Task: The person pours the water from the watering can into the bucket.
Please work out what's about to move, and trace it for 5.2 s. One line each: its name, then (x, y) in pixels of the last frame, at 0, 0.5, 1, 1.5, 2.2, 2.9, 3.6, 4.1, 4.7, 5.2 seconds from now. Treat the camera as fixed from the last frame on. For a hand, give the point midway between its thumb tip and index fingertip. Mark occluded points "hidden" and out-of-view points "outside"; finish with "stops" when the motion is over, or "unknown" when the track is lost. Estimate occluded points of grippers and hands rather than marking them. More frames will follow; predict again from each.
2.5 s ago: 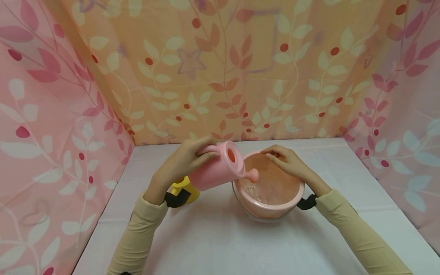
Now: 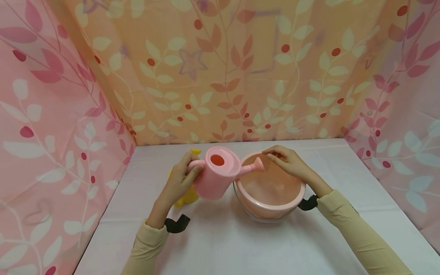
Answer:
pink watering can: (217, 174) (217, 173) (214, 169) (200, 161) (183, 156) (163, 150) (151, 154) (148, 156) (148, 160) (147, 162)
left hand: (200, 166) (198, 168) (193, 168) (177, 162) (160, 162) (143, 163) (133, 165) (134, 169) stops

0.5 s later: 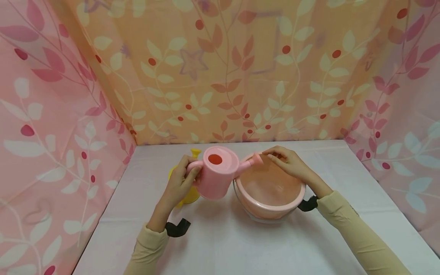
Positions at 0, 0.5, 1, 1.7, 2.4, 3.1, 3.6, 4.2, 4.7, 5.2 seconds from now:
pink watering can: (217, 173) (215, 169) (201, 161) (183, 156) (163, 150) (152, 153) (148, 156) (149, 160) stops
left hand: (198, 168) (194, 168) (177, 162) (160, 162) (144, 162) (134, 165) (134, 168) stops

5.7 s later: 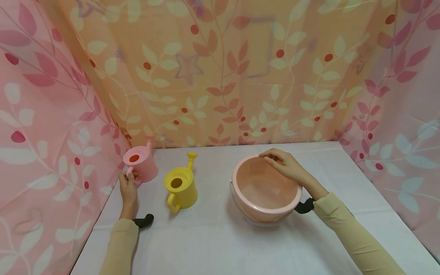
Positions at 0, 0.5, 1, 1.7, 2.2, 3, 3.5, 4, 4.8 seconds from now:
left hand: (129, 173) (128, 173) (124, 174) (122, 176) (128, 181) (144, 186) (158, 191) (167, 196) (173, 198)

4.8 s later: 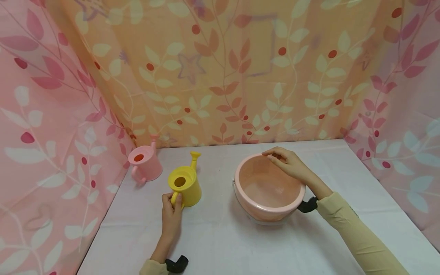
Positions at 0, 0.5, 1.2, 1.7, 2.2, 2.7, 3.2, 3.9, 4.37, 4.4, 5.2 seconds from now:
yellow watering can: (185, 186) (184, 187) (181, 188) (179, 187) (177, 186) (182, 183) (189, 181) (197, 181) (202, 182) (203, 183) (211, 187)
left hand: (176, 197) (173, 197) (167, 196) (163, 195) (160, 191) (163, 188) (169, 184) (175, 182) (180, 183) (180, 183) (189, 185)

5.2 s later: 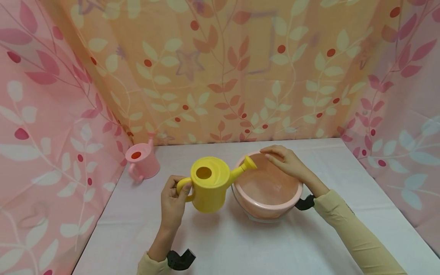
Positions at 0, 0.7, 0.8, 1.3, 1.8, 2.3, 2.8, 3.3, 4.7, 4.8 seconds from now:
yellow watering can: (210, 185) (212, 184) (212, 183) (212, 182) (213, 180) (213, 180) (215, 178) stops
left hand: (187, 183) (191, 181) (191, 180) (192, 177) (193, 175) (194, 173) (197, 171) (199, 170) (202, 167) (202, 167)

